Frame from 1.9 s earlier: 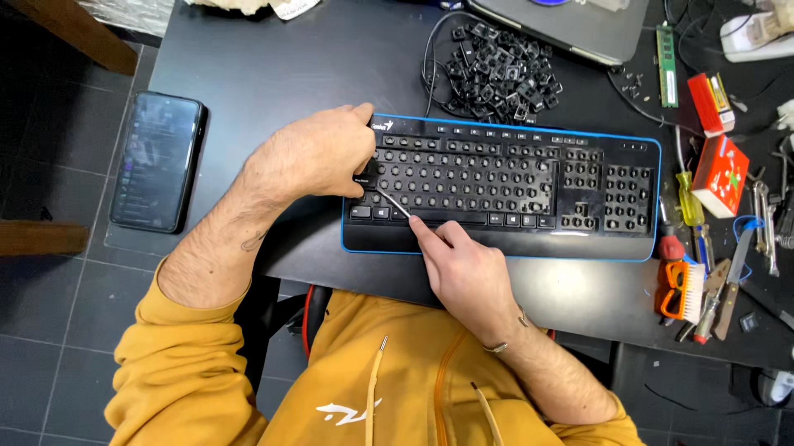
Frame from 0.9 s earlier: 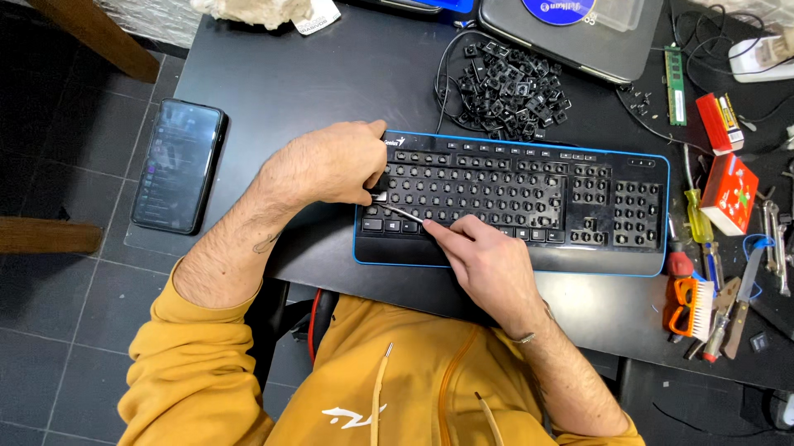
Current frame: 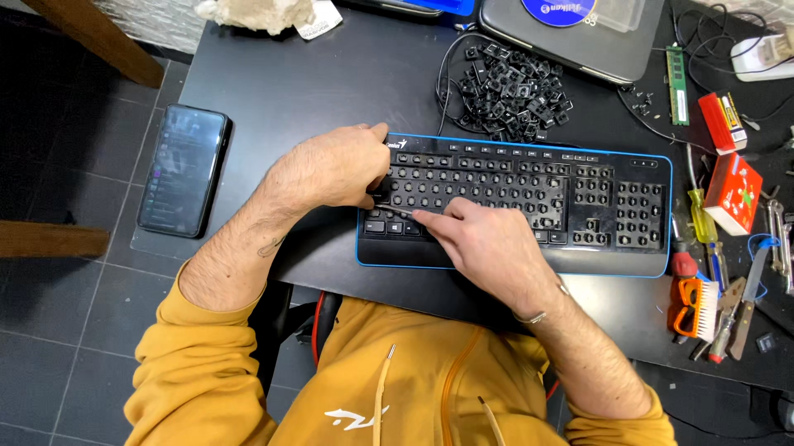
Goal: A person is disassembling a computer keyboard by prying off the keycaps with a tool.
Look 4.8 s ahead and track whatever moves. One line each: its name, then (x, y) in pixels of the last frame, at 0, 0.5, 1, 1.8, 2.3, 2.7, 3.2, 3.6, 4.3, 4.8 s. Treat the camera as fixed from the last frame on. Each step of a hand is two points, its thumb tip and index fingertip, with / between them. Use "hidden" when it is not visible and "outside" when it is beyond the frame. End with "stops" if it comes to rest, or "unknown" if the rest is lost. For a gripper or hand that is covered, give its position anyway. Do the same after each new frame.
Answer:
red-handled screwdriver: (407, 213) (434, 219) (565, 230) (584, 236) (585, 232) (592, 233) (562, 359) (550, 394) (614, 282) (607, 264)
black keycap: (378, 192) (377, 178) (448, 102) hidden hidden hidden hidden hidden hidden hidden
left hand: (367, 205)/(361, 191) (370, 182)/(372, 181) (438, 98)/(437, 102) (474, 232)/(483, 198) (459, 265)/(489, 217) (461, 267)/(483, 225) (437, 244)/(460, 213) (447, 232)/(461, 219) (521, 224)/(516, 221) (526, 225)/(516, 223)
right hand: (432, 223)/(418, 218) (461, 236)/(445, 226) (564, 252)/(568, 235) (580, 247)/(595, 233) (585, 249)/(595, 236) (592, 250)/(606, 235) (589, 375)/(615, 378) (625, 388)/(600, 392) (616, 291)/(632, 285) (612, 273)/(630, 260)

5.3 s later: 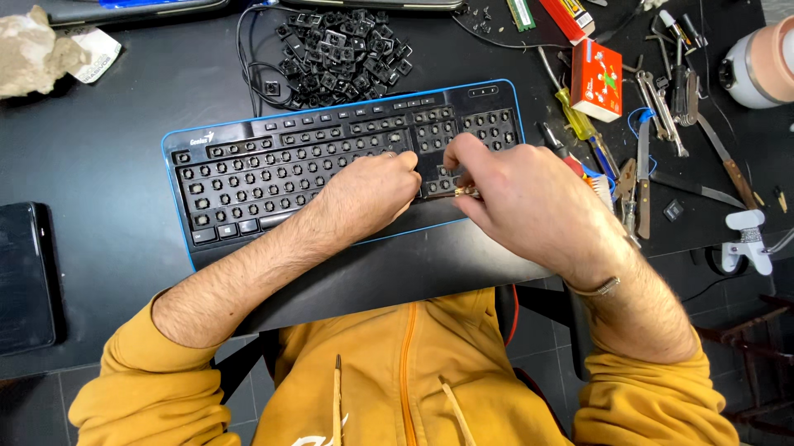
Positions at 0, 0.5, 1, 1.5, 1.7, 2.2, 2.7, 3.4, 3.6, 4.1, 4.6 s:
red-handled screwdriver: (454, 193) (471, 216) (446, 220) (444, 220) (446, 218) (462, 228) (459, 228) (455, 228) (459, 227) (448, 210) (424, 199)
black keycap: hidden hidden (410, 191) (412, 190) (411, 189) (392, 146) hidden hidden hidden hidden hidden
left hand: (409, 190)/(399, 194) (410, 199)/(399, 182) (410, 203)/(401, 188) (408, 202)/(404, 186) (408, 197)/(404, 184) (388, 146)/(377, 153) (311, 84)/(310, 77) (371, 163)/(368, 153) (389, 196)/(391, 182) stops
right hand: (462, 195)/(461, 168) (477, 223)/(477, 214) (472, 251)/(462, 232) (466, 249)/(456, 228) (467, 244)/(458, 224) (469, 241)/(465, 226) (468, 243)/(471, 224) (460, 243)/(464, 234) (476, 233)/(468, 226) (466, 215)/(461, 212) (443, 197)/(453, 209)

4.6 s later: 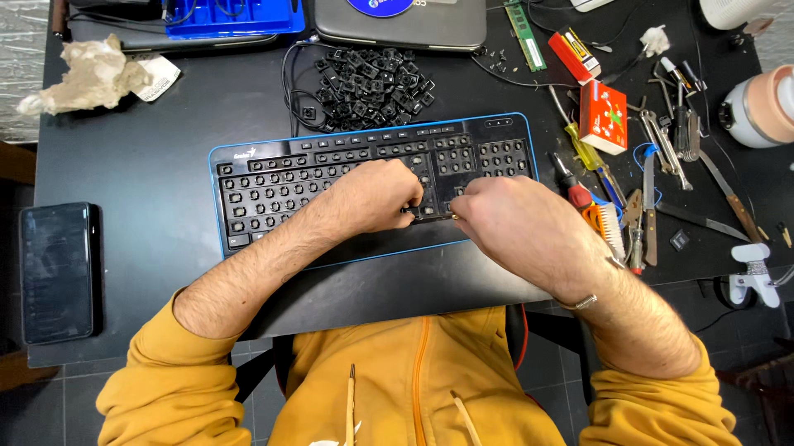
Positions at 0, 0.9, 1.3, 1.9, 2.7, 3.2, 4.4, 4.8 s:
red-handled screwdriver: (444, 217) (458, 237) (457, 242) (466, 253) (454, 263) (453, 258) (437, 229) (422, 218)
black keycap: (411, 211) (410, 213) (410, 210) (409, 209) (345, 82) hidden hidden hidden
left hand: (411, 215)/(414, 204) (406, 219)/(421, 213) (410, 220)/(422, 212) (407, 216)/(419, 209) (352, 92)/(344, 70) (377, 150)/(383, 131) (392, 222)/(406, 168) (386, 224)/(405, 163)
right hand: (463, 216)/(471, 227) (479, 255)/(469, 237) (474, 262)/(469, 243) (474, 268)/(477, 260) (460, 274)/(462, 263) (459, 273)/(464, 256) (453, 236)/(453, 232) (467, 229)/(461, 235)

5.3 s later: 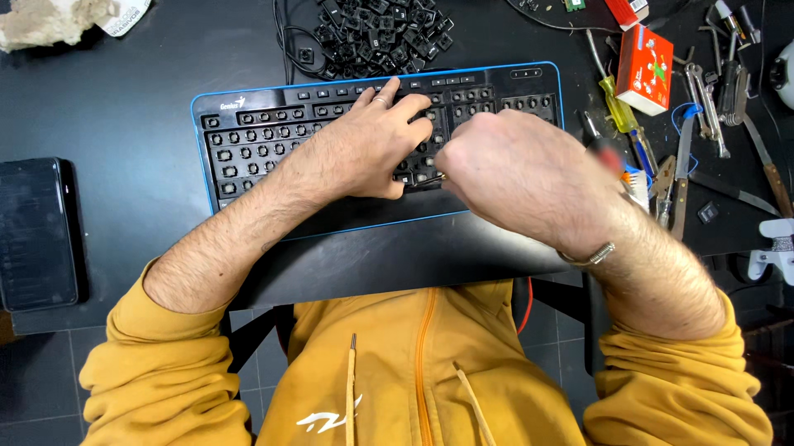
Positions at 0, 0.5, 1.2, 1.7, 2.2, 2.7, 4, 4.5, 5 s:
red-handled screwdriver: (433, 180) (460, 188) (466, 204) (475, 193) (480, 197) (474, 190) (465, 201) (466, 194) (481, 206)
black keycap: hidden (406, 183) (407, 183) (404, 181) (405, 180) (406, 181) (387, 92) hidden hidden
left hand: (394, 187)/(415, 132) (394, 190)/(417, 186) (398, 193)/(410, 185) (399, 193)/(411, 180) (400, 196)/(409, 182) (400, 196)/(407, 182) (382, 113)/(378, 101) (376, 90)/(387, 68) (377, 191)/(394, 171)
right hand: (481, 169)/(482, 188) (473, 196)/(470, 183) (487, 221)/(480, 211) (486, 201)/(479, 190) (486, 205)/(485, 190) (486, 199)/(481, 188) (469, 214)/(472, 204) (473, 208)/(473, 200) (498, 208)/(490, 208)

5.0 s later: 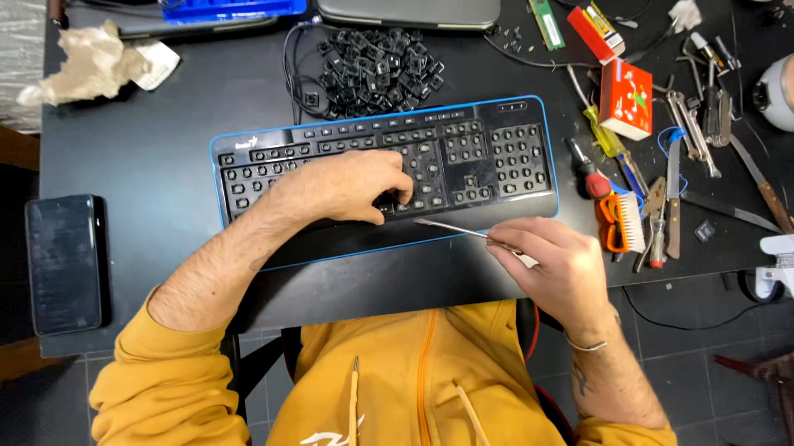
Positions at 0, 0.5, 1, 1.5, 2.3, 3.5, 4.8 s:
red-handled screwdriver: (481, 235) (444, 222) (440, 216) (450, 213) (447, 221) (447, 231) (433, 241)
black keycap: (386, 208) (383, 208) (383, 208) (382, 204) (383, 205) (362, 49) hidden
left hand: (384, 223)/(399, 203) (376, 225)/(391, 208) (377, 222)/(390, 210) (378, 222)/(388, 206) (377, 223)/(387, 206) (355, 70)/(375, 30) (321, 240)/(335, 139)
right hand: (498, 237)/(489, 237) (463, 223)/(457, 223) (459, 219)/(454, 215) (460, 223)/(455, 207) (459, 231)/(452, 214) (457, 242)/(453, 228) (449, 253)/(438, 241)

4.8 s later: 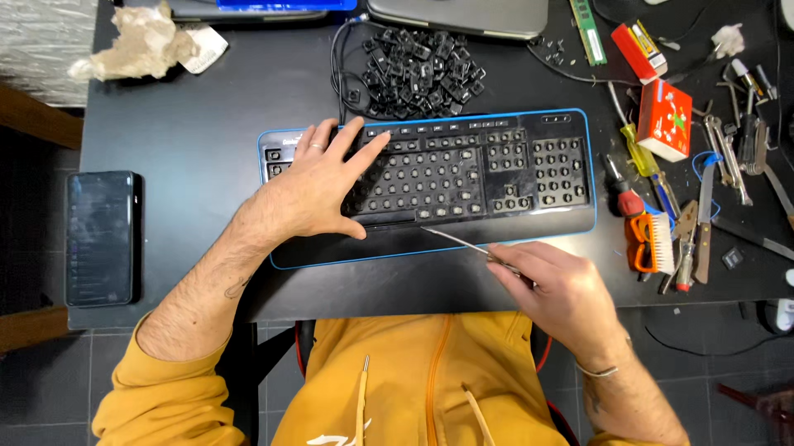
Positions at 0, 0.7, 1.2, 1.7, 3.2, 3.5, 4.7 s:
red-handled screwdriver: (481, 250) (445, 243) (439, 242) (437, 233) (459, 246) (471, 229) (457, 240)
left hand: (362, 239)/(385, 140) (377, 232)/(398, 154) (379, 232)/(397, 151) (378, 232)/(395, 151) (384, 227)/(388, 213) stops
right hand: (496, 263)/(487, 251) (463, 261)/(463, 240) (452, 257)/(457, 238) (447, 243)/(467, 244) (477, 265)/(469, 254) (494, 234)/(481, 233) (473, 255)/(465, 242)

